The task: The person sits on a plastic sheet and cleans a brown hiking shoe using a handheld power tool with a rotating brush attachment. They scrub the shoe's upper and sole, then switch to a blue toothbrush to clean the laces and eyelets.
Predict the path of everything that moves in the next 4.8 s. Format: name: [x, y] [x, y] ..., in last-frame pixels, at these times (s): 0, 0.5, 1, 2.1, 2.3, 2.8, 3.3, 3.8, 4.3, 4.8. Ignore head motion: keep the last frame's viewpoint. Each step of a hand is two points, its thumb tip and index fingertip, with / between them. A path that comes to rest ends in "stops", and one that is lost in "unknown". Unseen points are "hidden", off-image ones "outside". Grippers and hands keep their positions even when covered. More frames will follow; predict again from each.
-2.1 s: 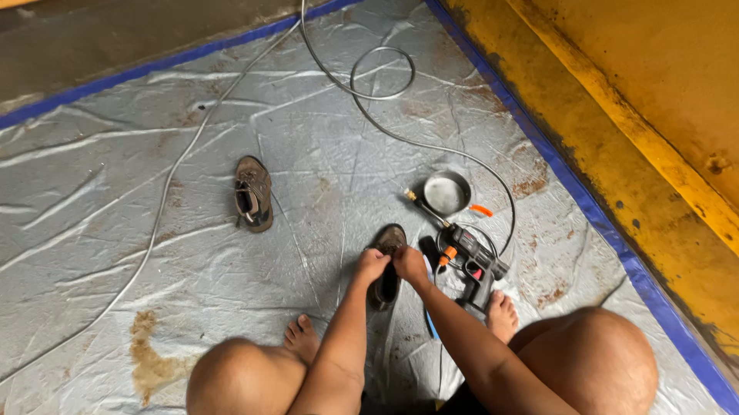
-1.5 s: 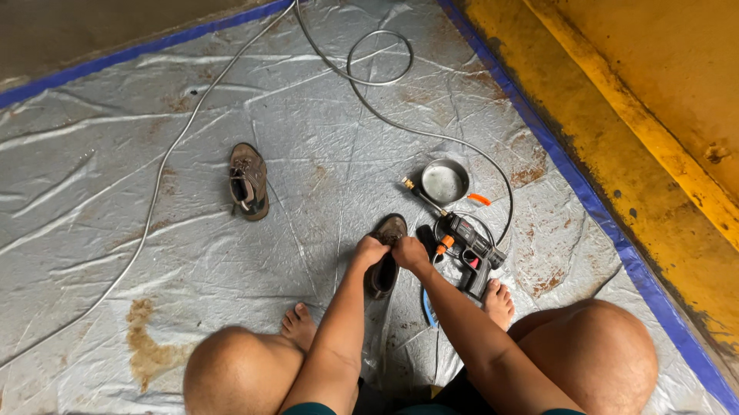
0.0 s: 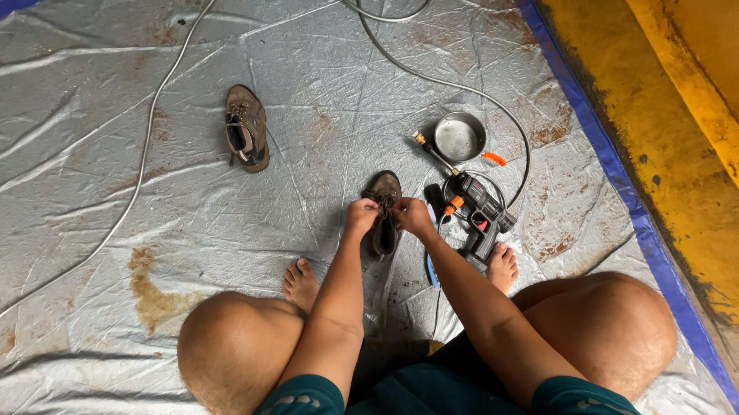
left hand: [378, 209]/[380, 204] [386, 211]/[384, 206] [385, 209]/[385, 206] [380, 208]/[385, 205] [382, 206]/[385, 203] [382, 202]/[384, 199] [384, 205]/[386, 202] [385, 204]/[383, 206] [386, 200]/[383, 201] [391, 230]/[381, 199]
right hand: [394, 210]/[392, 212] [396, 205]/[395, 208] [396, 206]/[398, 204] [397, 207]/[398, 207] [396, 207]/[395, 205] stops

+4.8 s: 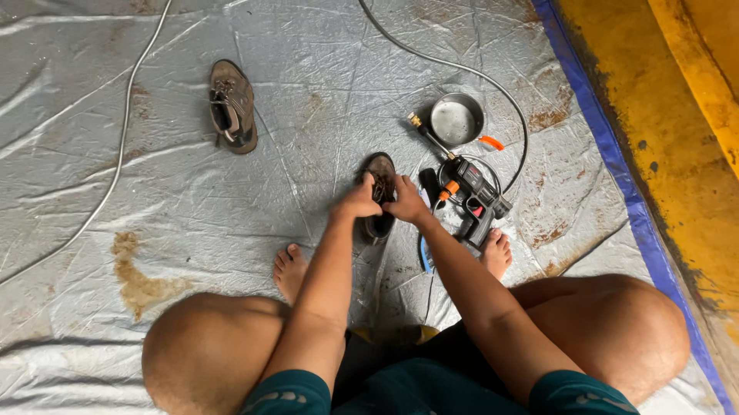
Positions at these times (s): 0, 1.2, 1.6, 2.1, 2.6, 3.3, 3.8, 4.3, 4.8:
brown hiking shoe: [376, 197] [378, 188] [379, 191] [379, 191] [380, 188] [382, 195] [371, 183] [371, 176] [373, 163]
left hand: [382, 213]/[372, 182] [368, 194]/[365, 188] [368, 201]/[364, 192] [373, 196]/[370, 185] [371, 191]/[367, 180] [377, 183]/[374, 183] [363, 169]/[363, 174] [368, 170]/[353, 164] [410, 182]/[403, 184]
right hand: [381, 206]/[389, 184] [396, 195]/[398, 183] [398, 199]/[399, 195] [385, 209]/[387, 204] [386, 205]/[382, 201] [388, 191]/[396, 179] [382, 200]/[378, 171] [376, 190]/[380, 164] [415, 191]/[423, 200]

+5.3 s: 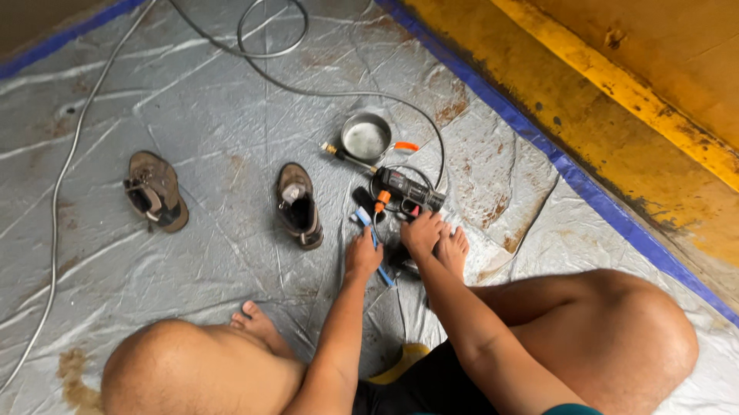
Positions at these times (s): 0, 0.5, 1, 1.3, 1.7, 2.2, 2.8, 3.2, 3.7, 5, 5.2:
brown hiking shoe: [298, 205] [298, 205] [298, 205] [298, 205] [299, 208] [299, 206] [280, 191] [282, 195] [277, 194] [288, 193] [294, 189]
black cordless pressure washer gun: [410, 194] [410, 188] [395, 196] [350, 198] [283, 167] [282, 155] [285, 161] [263, 186] [226, 208] [285, 195] [301, 181]
left hand: [381, 244]/[370, 231] [383, 230]/[374, 222] [371, 216]/[371, 214] [357, 217]/[344, 209] [295, 215]/[287, 203] [290, 209]/[292, 194] [274, 199]/[273, 184] [274, 198]/[274, 182] [272, 201]/[269, 183] [303, 196]/[298, 176] [311, 190]/[305, 172]
right hand: [403, 224]/[424, 216] [407, 220]/[427, 214] [384, 212]/[385, 206] [349, 201]/[353, 204] [309, 175]/[313, 164] [315, 187]/[325, 170] [346, 195]/[355, 177] [345, 209]/[339, 193] [326, 220]/[315, 209] [366, 205]/[360, 190] [377, 198]/[372, 180]

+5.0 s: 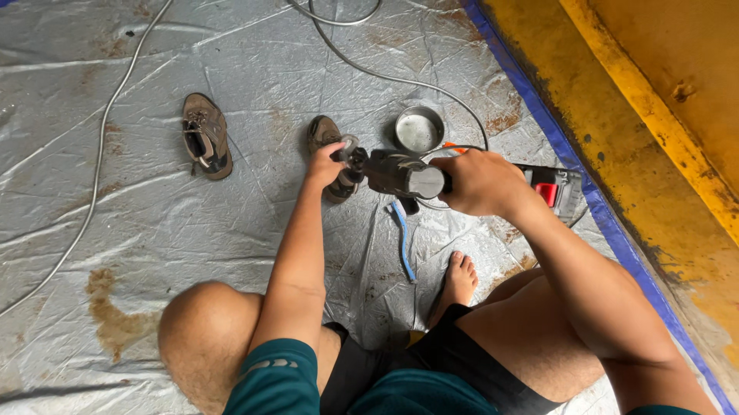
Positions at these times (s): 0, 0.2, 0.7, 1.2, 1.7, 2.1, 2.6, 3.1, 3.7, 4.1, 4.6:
brown hiking shoe: [333, 159] [339, 156] [336, 159] [329, 159] [327, 161] [329, 159] [348, 144] [344, 146] [329, 158] stops
black cordless pressure washer gun: [408, 176] [420, 167] [421, 164] [404, 166] [404, 171] [421, 171] [444, 166] [432, 161] [405, 177] [379, 195] [366, 217]
left hand: [347, 166]/[346, 145] [355, 162]/[353, 143] [337, 162]/[338, 141] [315, 162]/[318, 146] [316, 162]/[320, 146] [343, 188]/[337, 152] [378, 177]/[374, 149] [375, 176]/[371, 152] [329, 165]/[328, 149] [322, 159]/[324, 148] [328, 152]/[321, 148]
right hand: [437, 194]/[431, 178] [448, 190]/[443, 172] [445, 190]/[444, 171] [429, 193]/[437, 178] [428, 195]/[437, 181] [451, 195]/[454, 177] [470, 190]/[474, 175] [458, 184]/[461, 168] [436, 197]/[427, 177] [415, 210]/[399, 194] [399, 234]/[385, 223]

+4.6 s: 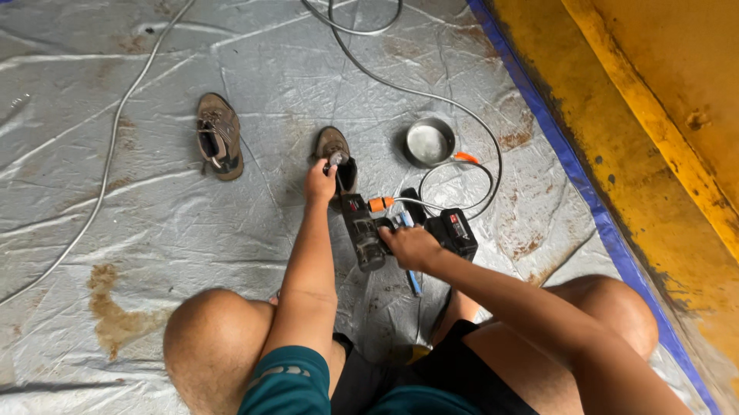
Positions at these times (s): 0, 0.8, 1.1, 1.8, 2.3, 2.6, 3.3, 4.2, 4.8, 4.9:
brown hiking shoe: [337, 165] [336, 165] [335, 165] [329, 163] [333, 162] [339, 168] [344, 169] [347, 182] stops
black cordless pressure washer gun: [369, 232] [371, 229] [371, 230] [375, 212] [389, 196] [395, 199] [413, 200] [395, 206] stops
left hand: [334, 164]/[327, 160] [328, 167]/[328, 168] [334, 170]/[327, 175] [321, 179]/[323, 182] [327, 179]/[323, 173] [342, 189]/[336, 181] [348, 190]/[342, 185] [318, 181]/[322, 182] [321, 185]/[320, 180] [333, 187]/[331, 179]
right hand: [401, 251]/[388, 239] [403, 245]/[397, 235] [402, 243]/[393, 235] [409, 242]/[400, 223] [408, 223]/[413, 208] [410, 228]/[420, 215] [435, 229]/[445, 219] [418, 235]/[420, 215] [419, 230]/[429, 218] [421, 235]/[429, 222]

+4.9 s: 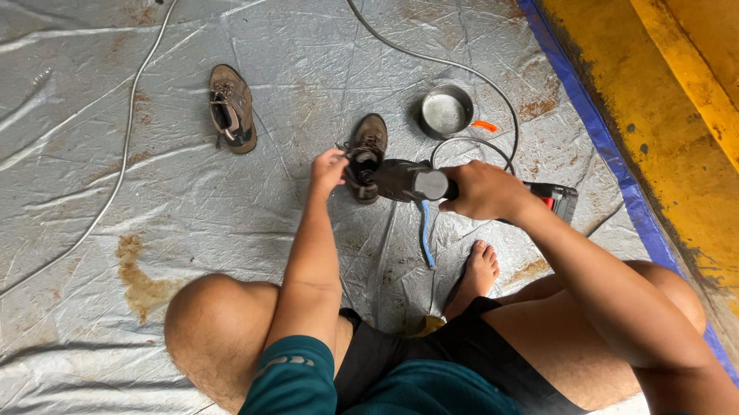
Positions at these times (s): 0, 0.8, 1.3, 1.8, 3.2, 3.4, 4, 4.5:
brown hiking shoe: [366, 158] [369, 162] [371, 164] [371, 147] [343, 124] [346, 132] [356, 145] [355, 144]
black cordless pressure washer gun: [412, 182] [432, 167] [445, 127] [435, 120] [415, 125] [417, 125] [448, 146] [441, 153]
left hand: [347, 162]/[345, 154] [378, 137]/[356, 138] [386, 142]/[353, 133] [383, 147]/[338, 114] [366, 126]/[318, 101] [360, 127]/[313, 110] [339, 118]/[333, 128] [331, 136]/[336, 136]
right hand: [437, 209]/[446, 196] [456, 191]/[464, 179] [452, 153]/[461, 141] [433, 146]/[443, 147] [415, 153]/[424, 149] [421, 152]/[429, 147] [476, 184]/[486, 172] [468, 188]/[479, 173]

